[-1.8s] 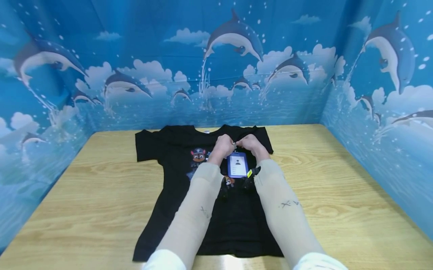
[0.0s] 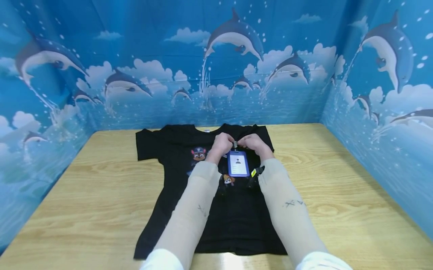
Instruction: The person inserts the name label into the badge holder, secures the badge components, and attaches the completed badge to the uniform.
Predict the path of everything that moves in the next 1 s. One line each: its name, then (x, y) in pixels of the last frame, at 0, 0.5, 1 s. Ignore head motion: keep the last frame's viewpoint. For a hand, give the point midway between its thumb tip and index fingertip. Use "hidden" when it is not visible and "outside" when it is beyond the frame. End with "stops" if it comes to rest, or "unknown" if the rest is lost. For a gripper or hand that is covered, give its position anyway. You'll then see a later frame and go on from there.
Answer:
left hand: (232, 142) (229, 141) (217, 141)

